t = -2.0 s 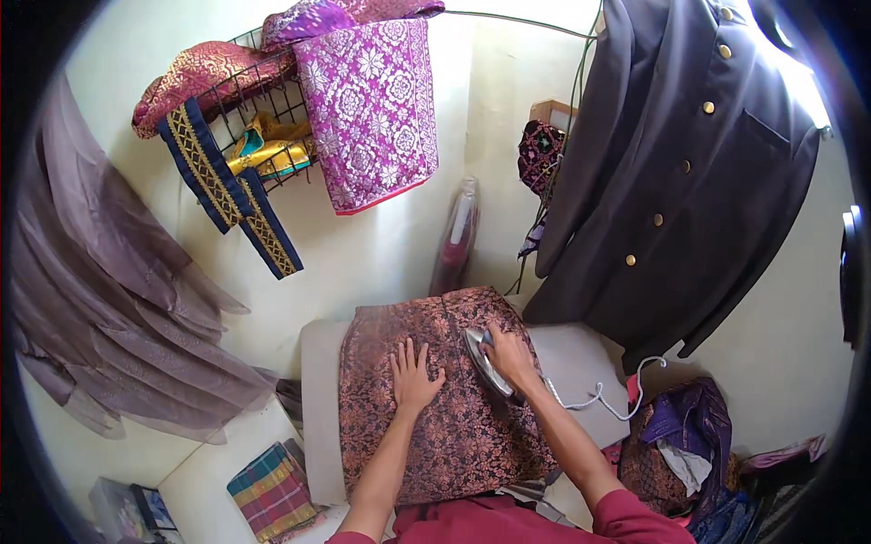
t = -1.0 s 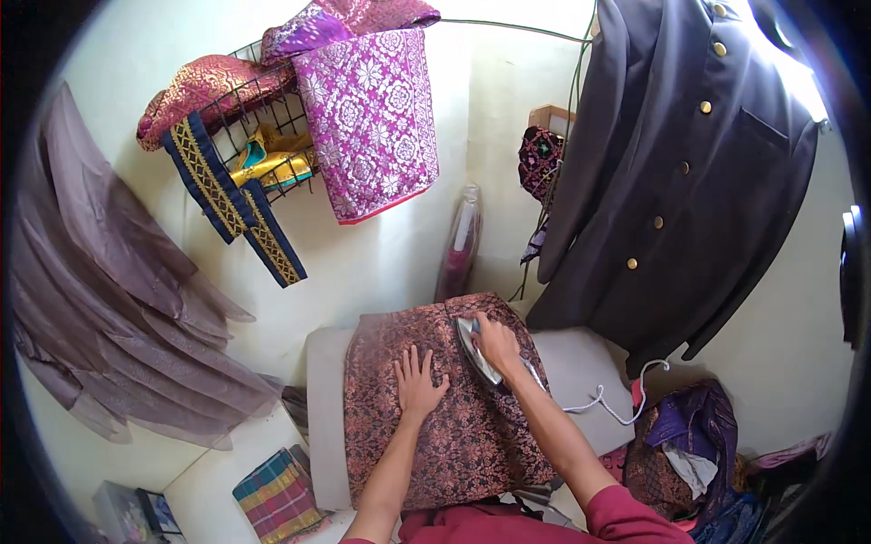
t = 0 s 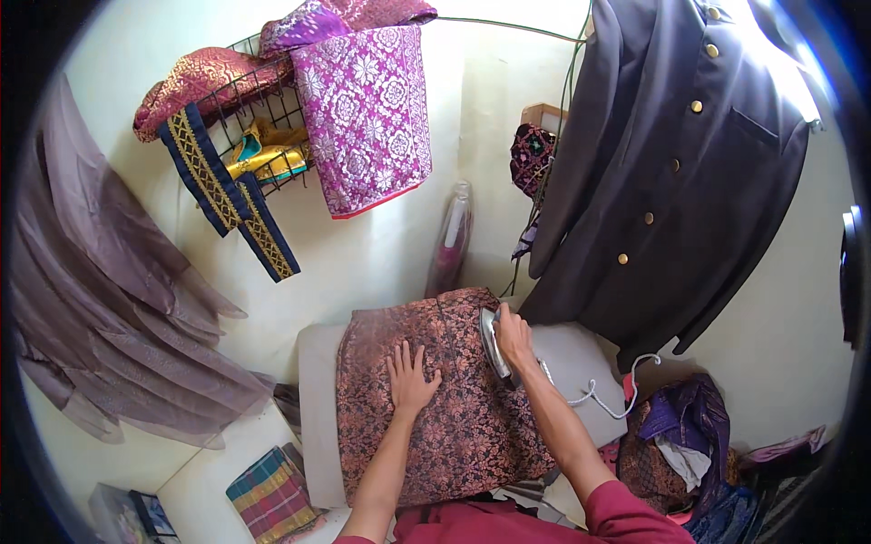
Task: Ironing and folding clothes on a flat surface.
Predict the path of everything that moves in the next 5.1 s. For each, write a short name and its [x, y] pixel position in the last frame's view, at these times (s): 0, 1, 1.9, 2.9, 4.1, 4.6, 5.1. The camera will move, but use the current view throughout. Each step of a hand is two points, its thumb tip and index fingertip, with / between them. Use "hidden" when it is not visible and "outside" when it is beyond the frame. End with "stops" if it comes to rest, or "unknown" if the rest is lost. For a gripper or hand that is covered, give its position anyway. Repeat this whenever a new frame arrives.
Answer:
silver electric iron: [497, 344] [485, 345] [504, 352] [503, 345] [473, 350] [471, 375] [451, 350]
left hand: [437, 372]/[419, 346] [436, 372]/[418, 346] [436, 373]/[417, 346] [436, 373]/[417, 346] [435, 372]/[417, 346] [384, 363]/[363, 341] [384, 364]/[362, 342]
right hand: [496, 324]/[504, 312] [480, 327]/[488, 315] [503, 332]/[512, 322] [502, 324]/[512, 313] [468, 333]/[474, 319] [462, 360]/[466, 347] [442, 330]/[449, 319]

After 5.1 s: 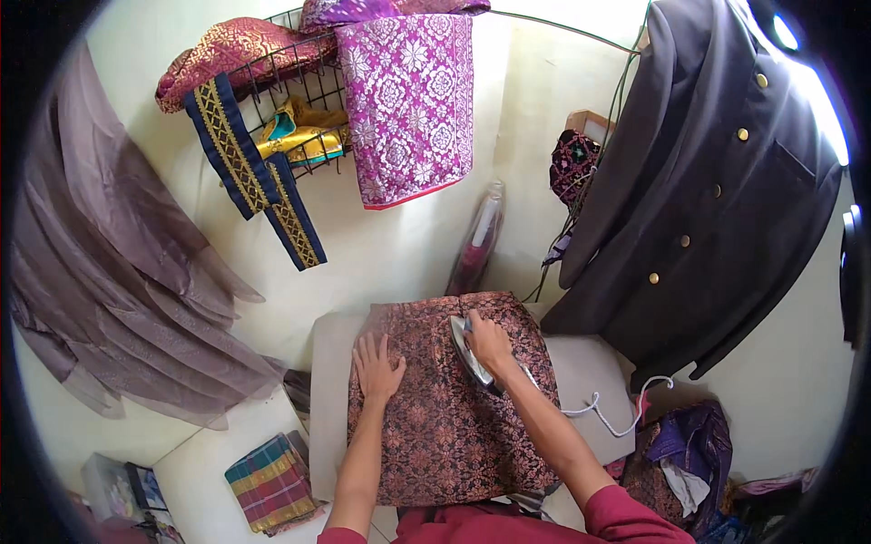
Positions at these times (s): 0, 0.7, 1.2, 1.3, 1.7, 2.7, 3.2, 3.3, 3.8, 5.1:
silver electric iron: [474, 352] [465, 360] [457, 352] [459, 360] [466, 348] [500, 355] [498, 363] [500, 353] [520, 353] [533, 352]
left hand: [402, 360]/[383, 335] [403, 360]/[384, 336] [403, 360]/[384, 336] [403, 361]/[383, 337] [403, 359]/[384, 335] [414, 364]/[384, 334] [442, 367]/[426, 332] [451, 371]/[436, 341] unknown
right hand: [466, 332]/[475, 321] [456, 342]/[462, 328] [448, 332]/[456, 320] [450, 340]/[458, 329] [460, 329]/[471, 317] [495, 336]/[506, 324] [493, 344]/[505, 333] [496, 334]/[506, 324] [519, 332]/[529, 323] [533, 330]/[546, 320]

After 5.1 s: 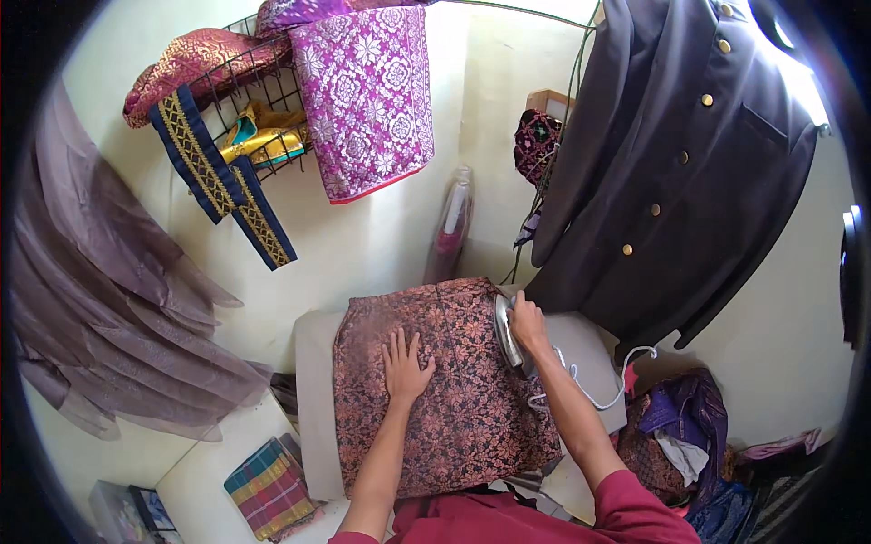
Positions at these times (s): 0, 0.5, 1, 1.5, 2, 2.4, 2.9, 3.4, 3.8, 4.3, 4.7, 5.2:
silver electric iron: [510, 333] [504, 343] [497, 345] [492, 335] [484, 333] [479, 342] [473, 350] [485, 339] [503, 335] [508, 338] [505, 348] [504, 333]
right hand: [509, 311]/[520, 300] [502, 322]/[513, 313] [494, 327]/[505, 318] [485, 319]/[497, 307] [480, 316]/[489, 302] [471, 325]/[480, 312] [465, 337]/[475, 322] [479, 323]/[489, 308] [501, 314]/[511, 306] [505, 318]/[515, 308] [503, 328]/[515, 317] [503, 312]/[514, 306]

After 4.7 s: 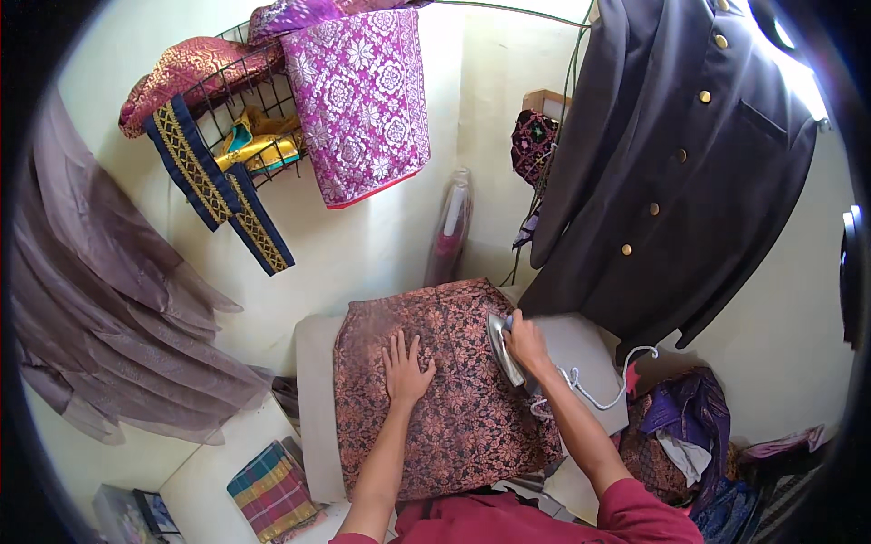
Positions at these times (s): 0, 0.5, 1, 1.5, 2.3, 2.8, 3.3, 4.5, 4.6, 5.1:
silver electric iron: [508, 350] [507, 335] [509, 332] [501, 341] [489, 333] [485, 337] [487, 356] [511, 341] [512, 338] [496, 360]
right hand: [505, 330]/[517, 319] [505, 314]/[516, 307] [507, 311]/[518, 304] [501, 323]/[510, 314] [489, 312]/[498, 305] [482, 316]/[492, 307] [481, 338]/[492, 327] [511, 320]/[522, 314] [512, 317]/[523, 312] [490, 343]/[502, 331]

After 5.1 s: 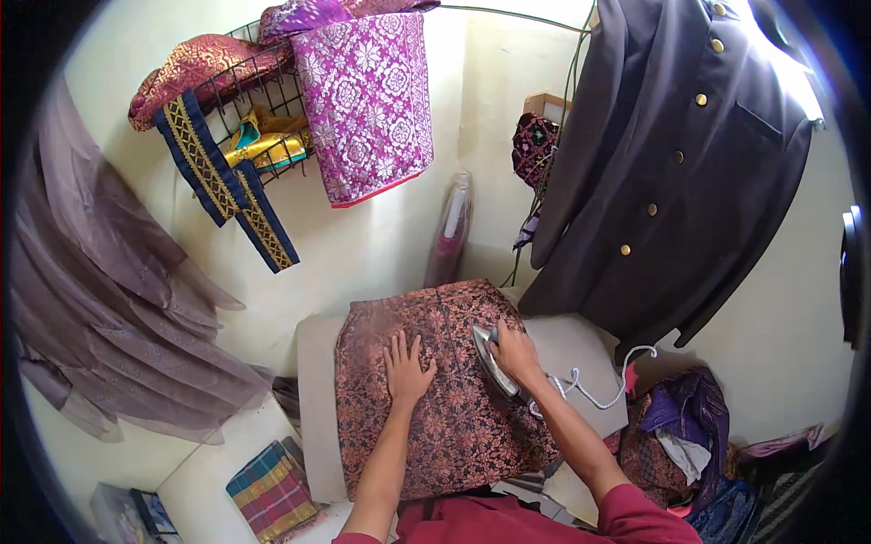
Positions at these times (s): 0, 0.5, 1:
silver electric iron: [497, 360] [480, 358] [467, 354]
right hand: [490, 343]/[502, 331] [473, 342]/[482, 327] [457, 336]/[468, 325]

